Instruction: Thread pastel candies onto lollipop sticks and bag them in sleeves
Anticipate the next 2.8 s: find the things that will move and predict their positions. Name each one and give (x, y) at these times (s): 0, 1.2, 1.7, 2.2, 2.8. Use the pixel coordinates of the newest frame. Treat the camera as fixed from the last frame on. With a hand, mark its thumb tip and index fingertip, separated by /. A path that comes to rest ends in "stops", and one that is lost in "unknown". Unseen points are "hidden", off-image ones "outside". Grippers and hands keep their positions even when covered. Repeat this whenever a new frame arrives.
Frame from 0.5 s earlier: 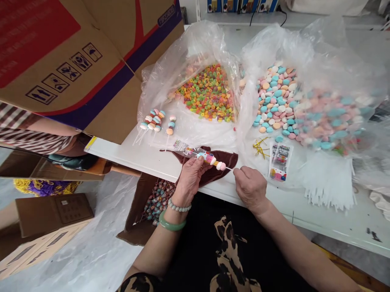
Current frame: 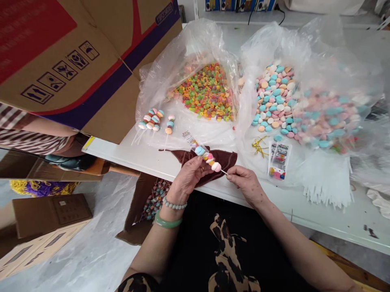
clear printed plastic sleeve: (193, 144) (188, 150) (190, 152) (190, 153) (196, 153)
left hand: (202, 155)/(208, 156) (192, 152)/(200, 151) (198, 154)/(206, 155) (205, 159)/(207, 158) (205, 158)/(214, 160)
right hand: (227, 176)/(228, 178) (226, 183)/(227, 182) (231, 174)/(228, 179) (230, 174)/(229, 178) (220, 172)/(225, 181)

